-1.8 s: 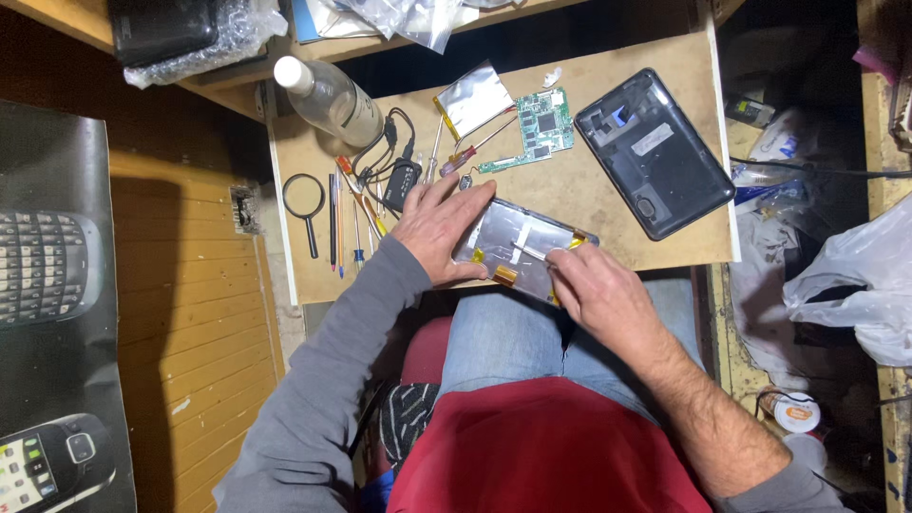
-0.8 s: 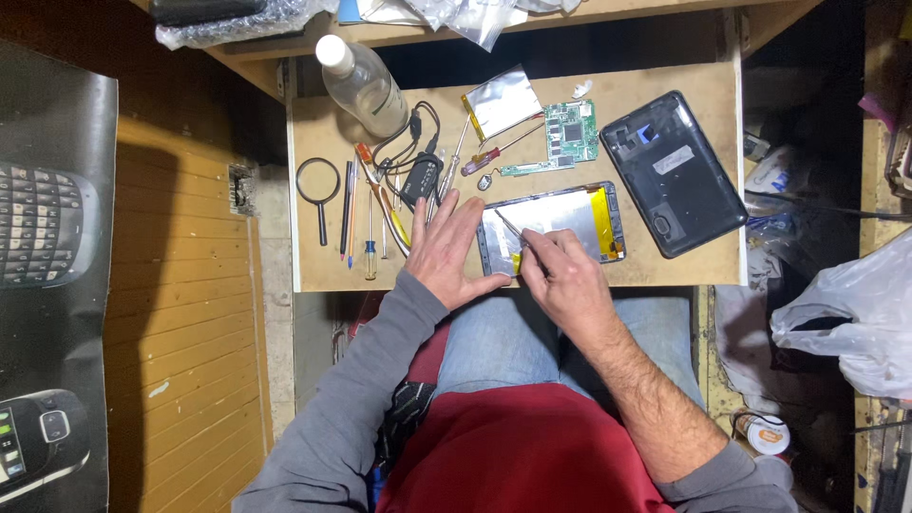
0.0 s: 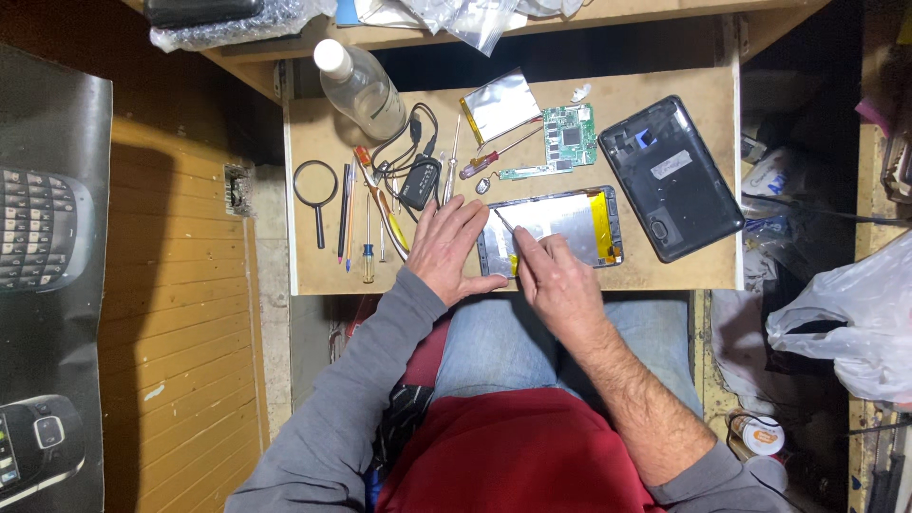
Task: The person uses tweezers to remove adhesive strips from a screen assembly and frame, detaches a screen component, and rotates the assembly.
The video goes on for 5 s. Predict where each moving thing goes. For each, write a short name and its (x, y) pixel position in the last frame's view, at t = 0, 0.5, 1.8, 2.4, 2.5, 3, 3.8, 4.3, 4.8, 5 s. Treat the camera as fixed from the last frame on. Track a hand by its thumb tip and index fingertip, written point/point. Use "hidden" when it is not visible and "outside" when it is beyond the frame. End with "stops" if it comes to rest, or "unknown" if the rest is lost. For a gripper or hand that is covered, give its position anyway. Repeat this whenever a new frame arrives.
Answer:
tablet screen assembly: (550, 229) (550, 229) (553, 222) (548, 227) (549, 228) (549, 226) (545, 252) (546, 239) stops
metal tweezers: (512, 229) (512, 230) (519, 227) (510, 226) (509, 227) (513, 225) (506, 207) (501, 196) stops
left hand: (508, 286)/(487, 211) (508, 286)/(487, 212) (507, 286)/(487, 211) (506, 288)/(486, 213) (506, 289)/(488, 215) (506, 288)/(487, 212) (506, 289)/(476, 199) stops
right hand: (523, 256)/(514, 235) (522, 252)/(515, 233) (533, 241)/(520, 227) (520, 254)/(511, 233) (520, 251)/(513, 231) (531, 240)/(518, 230) (514, 209)/(521, 209) (504, 193)/(504, 193) (496, 197)/(498, 191) (495, 196)/(497, 185)

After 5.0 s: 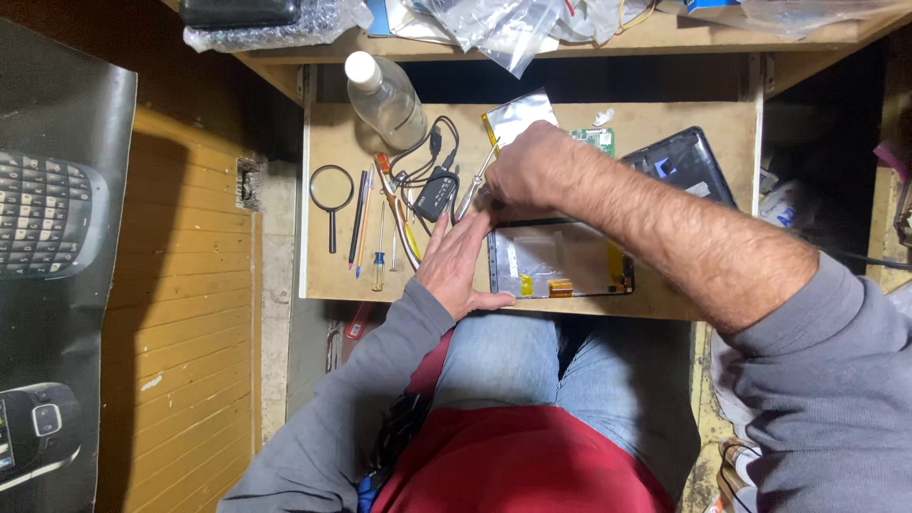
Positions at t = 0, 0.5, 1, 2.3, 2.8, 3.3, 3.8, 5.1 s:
right hand: (514, 212)/(516, 200) (528, 191)/(525, 206) (511, 215)/(530, 225) (520, 195)/(522, 205) (514, 195)/(512, 204) (507, 205)/(507, 195) (509, 203)/(511, 197) (525, 205)/(531, 212)

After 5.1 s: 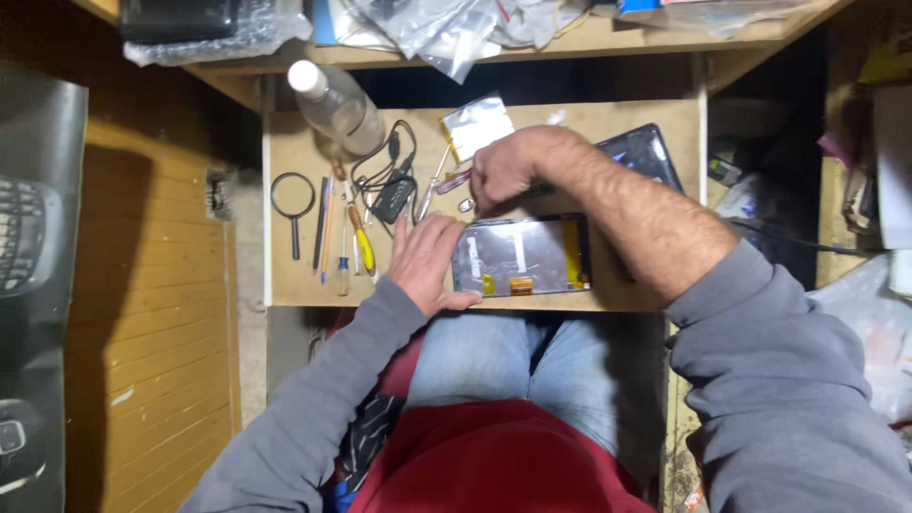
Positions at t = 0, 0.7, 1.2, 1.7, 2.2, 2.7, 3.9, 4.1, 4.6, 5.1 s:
tablet screen assembly: (522, 255) (520, 254) (517, 253) (518, 253) (521, 254) (518, 253) (490, 253) (488, 255) (492, 259) (488, 267)
left hand: (479, 303)/(464, 225) (479, 300)/(450, 225) (481, 298)/(450, 223) (480, 298)/(450, 223) (479, 299)/(451, 224) (480, 298)/(453, 219) (449, 266)/(452, 236) (447, 265)/(452, 238) (449, 269)/(454, 235) (455, 264)/(451, 220)
right hand: (483, 205)/(491, 212) (482, 205)/(494, 216) (470, 207)/(486, 215) (467, 204)/(485, 215) (474, 204)/(496, 217) (478, 213)/(483, 206) (505, 251)/(498, 237) (505, 251)/(498, 239) (512, 249)/(505, 238) (503, 248)/(496, 208)

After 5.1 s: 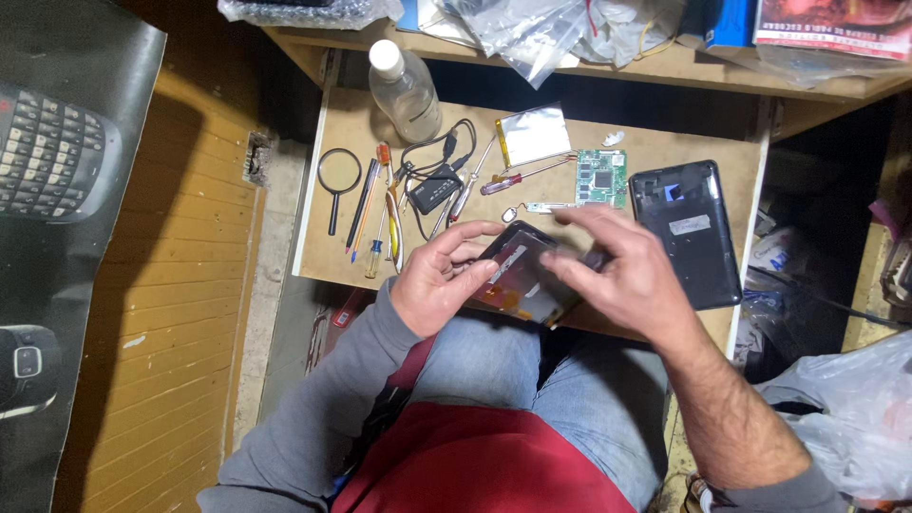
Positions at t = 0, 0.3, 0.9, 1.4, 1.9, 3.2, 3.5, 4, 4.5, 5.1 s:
metal tweezers: hidden (598, 253) (600, 257) (596, 261) (567, 258) (560, 252) stops
left hand: (497, 267)/(500, 223) (512, 258)/(521, 229) (512, 234)/(516, 219) (531, 250)/(498, 228) (545, 270)/(550, 226) (551, 274)/(555, 229) stops
right hand: (549, 259)/(548, 218) (551, 256)/(562, 281) (577, 265)/(587, 258) (593, 274)/(593, 252) (573, 290)/(568, 264) (560, 288)/(559, 257) stops

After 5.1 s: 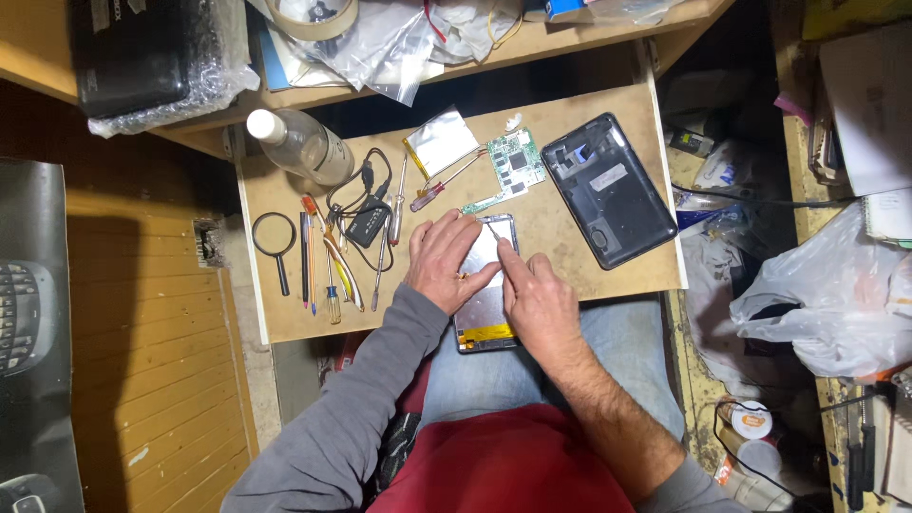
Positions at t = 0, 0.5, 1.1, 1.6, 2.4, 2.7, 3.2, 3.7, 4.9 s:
metal tweezers: (497, 238) (495, 239) (481, 243) (476, 243) (472, 239) (470, 240) (473, 241) (473, 238) (532, 235)
left hand: (499, 267)/(482, 227) (497, 266)/(482, 227) (477, 254)/(460, 219) (477, 254)/(460, 224) (475, 254)/(460, 225) (473, 255)/(460, 224) (474, 257)/(459, 228) (476, 255)/(461, 225) (500, 267)/(461, 218)
right hand: (508, 271)/(497, 245) (506, 272)/(494, 246) (498, 273)/(484, 251) (489, 272)/(475, 247) (484, 269)/(474, 244) (483, 272)/(471, 245) (483, 264)/(476, 242) (483, 263)/(474, 237) (543, 256)/(535, 243)

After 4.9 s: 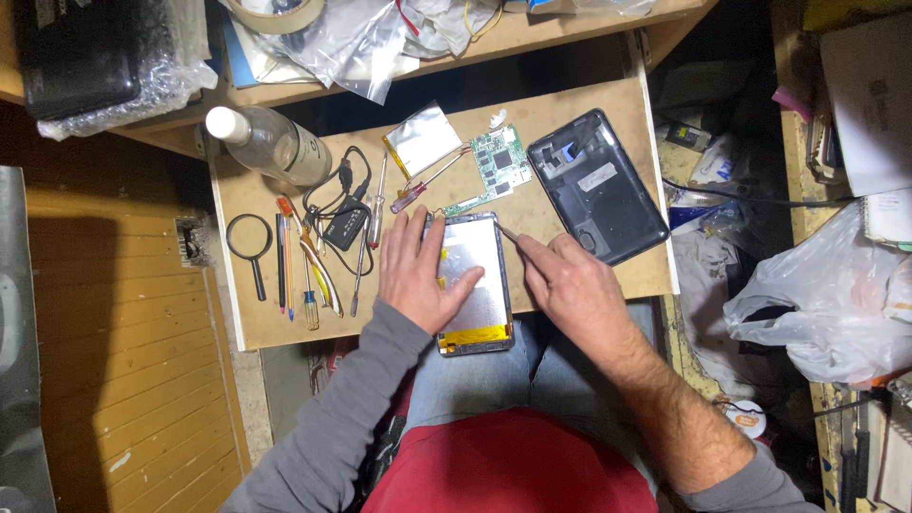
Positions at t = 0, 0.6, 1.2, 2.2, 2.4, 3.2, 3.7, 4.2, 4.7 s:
tablet screen assembly: (473, 284) (474, 281) (470, 281) (469, 285) (469, 284) (466, 280) (459, 289) (459, 296) (458, 298)
metal tweezers: (516, 238) (508, 226) (518, 228) (516, 232) (518, 231) (519, 249) (503, 262) (502, 263) (515, 265)
left hand: (483, 272)/(443, 219) (507, 290)/(436, 222) (502, 291)/(432, 222) (498, 296)/(432, 224) (501, 288)/(434, 223) (489, 261)/(438, 206) (478, 271)/(438, 209) (485, 281)/(438, 213) (484, 281)/(439, 215)
right hand: (527, 261)/(519, 246) (523, 239)/(519, 236) (531, 233)/(520, 221) (532, 237)/(517, 227) (535, 234)/(521, 225) (533, 253)/(518, 246) (525, 281)/(520, 279) (520, 285)/(514, 279) (527, 274)/(514, 264)

